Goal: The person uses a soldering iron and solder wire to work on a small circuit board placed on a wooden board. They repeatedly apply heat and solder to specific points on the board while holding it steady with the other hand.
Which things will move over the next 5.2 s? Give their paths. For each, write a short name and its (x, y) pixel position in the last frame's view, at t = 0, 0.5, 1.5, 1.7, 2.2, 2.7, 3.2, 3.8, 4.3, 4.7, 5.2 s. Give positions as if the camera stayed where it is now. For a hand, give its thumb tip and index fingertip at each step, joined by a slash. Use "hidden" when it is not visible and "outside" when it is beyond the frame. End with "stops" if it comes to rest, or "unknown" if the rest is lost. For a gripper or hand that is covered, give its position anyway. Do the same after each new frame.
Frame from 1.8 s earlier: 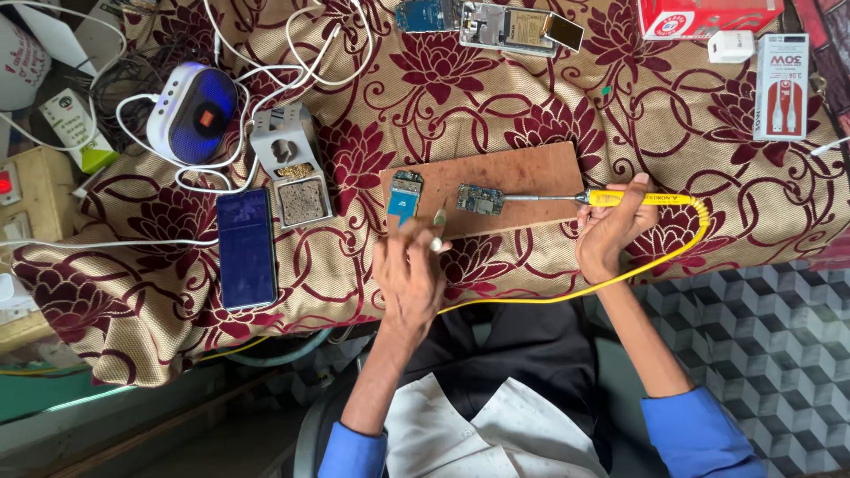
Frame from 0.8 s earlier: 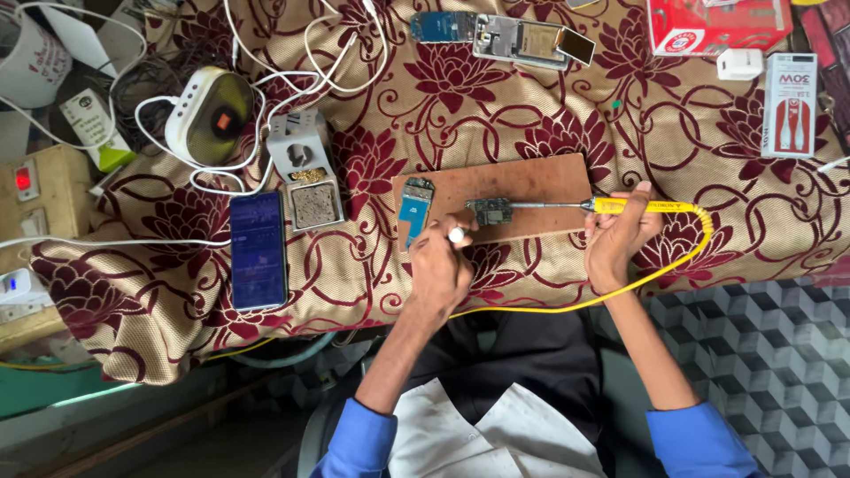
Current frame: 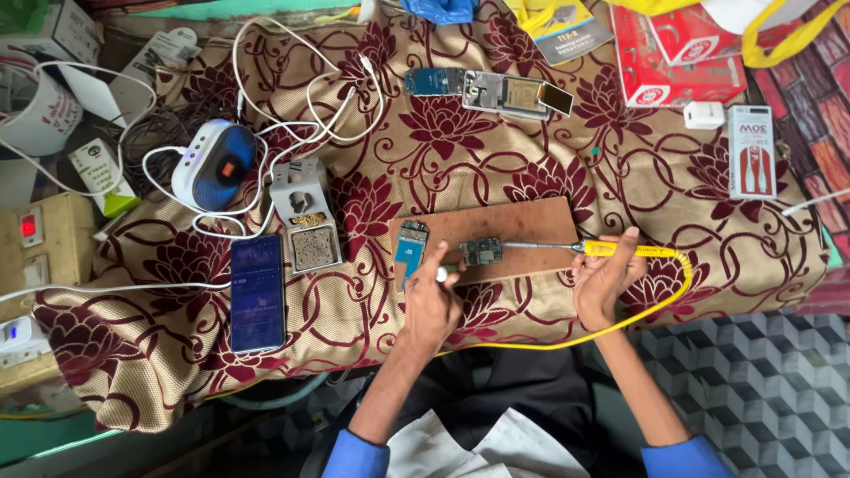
left hand: (446, 281)/(446, 243) (435, 275)/(425, 235) (433, 276)/(415, 244) stops

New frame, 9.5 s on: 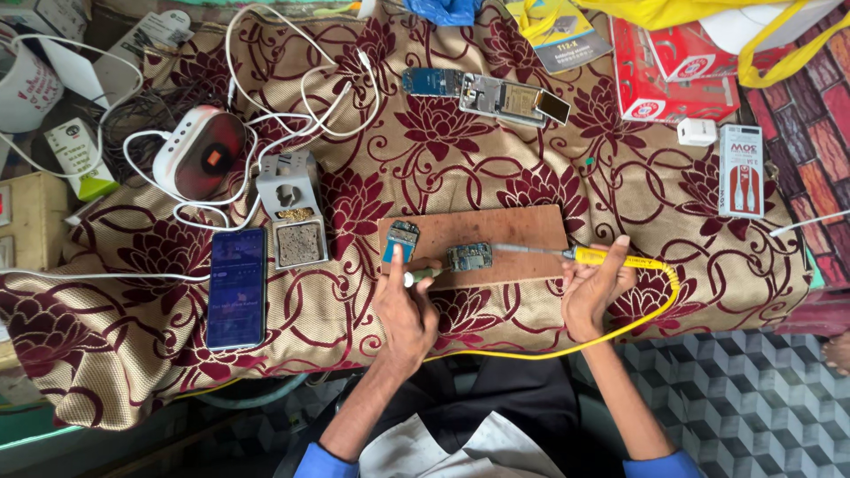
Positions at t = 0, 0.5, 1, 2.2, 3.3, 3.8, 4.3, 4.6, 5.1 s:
yellow soldering iron: (590, 256) (584, 256) (585, 260) (580, 265) (585, 261) (591, 261) (574, 264) stops
right hand: (625, 243)/(593, 254) (619, 240)/(589, 252) (620, 242)/(593, 253) (613, 248)/(589, 262) (621, 243)/(592, 257) (630, 247)/(598, 257) (611, 259)/(584, 257) (608, 259)/(584, 258) (601, 258)/(581, 258)

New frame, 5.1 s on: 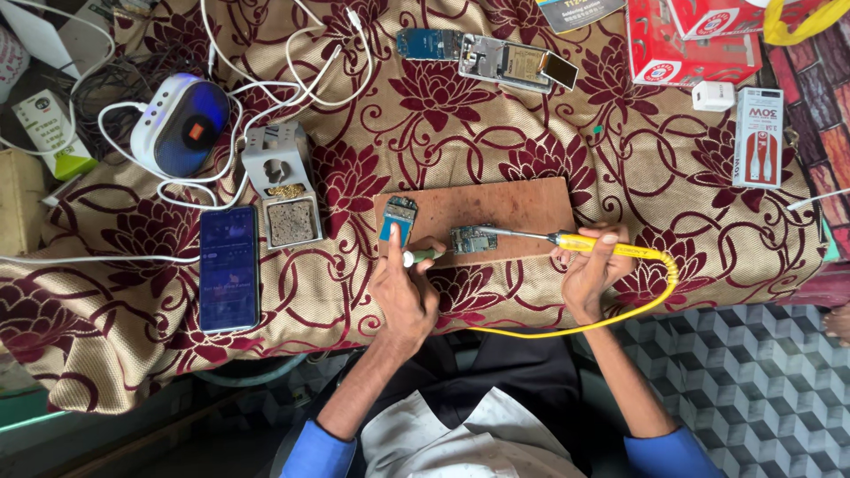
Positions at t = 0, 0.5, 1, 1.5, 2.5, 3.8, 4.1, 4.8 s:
yellow soldering iron: (575, 242) (575, 243) (575, 245) (583, 239) (570, 244) (577, 245) (577, 247) (536, 244)
right hand: (609, 237)/(587, 236) (613, 237)/(587, 236) (609, 234)/(585, 237) (626, 234)/(595, 233) (600, 242)/(579, 236) (613, 240)/(591, 239) (610, 240)/(588, 240) (551, 225)/(559, 253)

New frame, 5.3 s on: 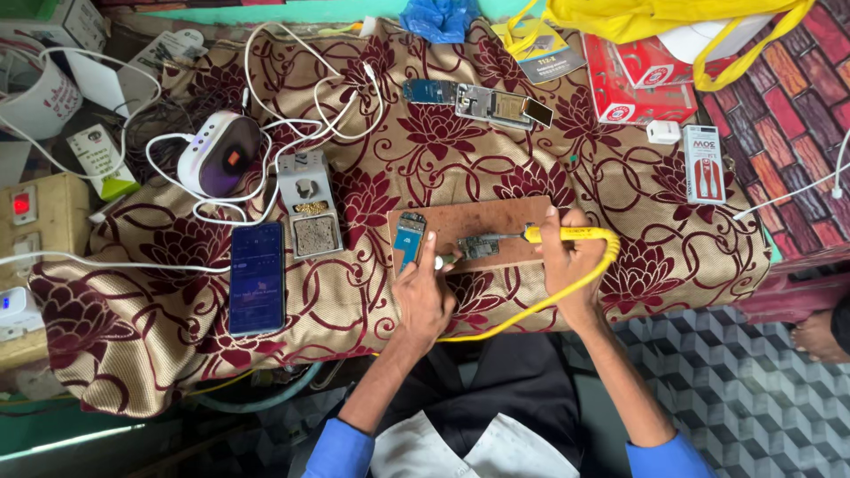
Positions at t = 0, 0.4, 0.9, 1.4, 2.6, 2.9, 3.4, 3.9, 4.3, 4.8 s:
yellow soldering iron: (542, 235) (561, 264) (552, 258) stops
right hand: (547, 218)/(550, 242) (586, 251)/(578, 265) (568, 247)/(568, 264) (564, 244)/(569, 273) (570, 250)/(572, 273) (573, 252)/(572, 270) (565, 248)/(568, 266) (575, 253)/(573, 271) (574, 253)/(573, 271) (568, 251)/(567, 266)

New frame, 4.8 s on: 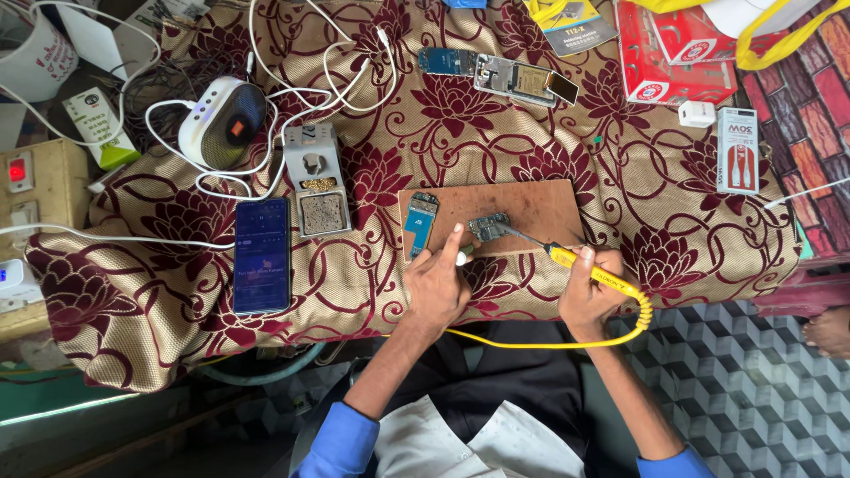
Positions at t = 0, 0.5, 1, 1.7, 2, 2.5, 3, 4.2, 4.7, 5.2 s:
yellow soldering iron: (564, 258) (559, 257) (558, 254) (560, 268) (565, 263) (558, 256) (601, 237) (585, 243) (589, 243) (581, 244)
green screwdriver with white cap: (466, 254) (464, 254) (465, 255) (457, 255) (459, 260) (457, 258) (444, 250) (447, 250) (444, 249) (439, 249)
left hand: (456, 276)/(454, 225) (453, 274)/(453, 228) (455, 275)/(455, 227) (448, 272)/(447, 226) (450, 276)/(450, 233) (446, 267)/(448, 230) (438, 266)/(426, 219) (441, 267)/(428, 218) (438, 269)/(420, 217) (433, 257)/(426, 221)
right hand: (586, 248)/(584, 263) (578, 246)/(578, 264) (578, 244)/(581, 265) (580, 260)/(582, 286) (593, 253)/(586, 270) (581, 245)/(580, 265) (639, 223)/(606, 244) (618, 236)/(590, 242) (631, 236)/(598, 240) (618, 235)/(589, 239)

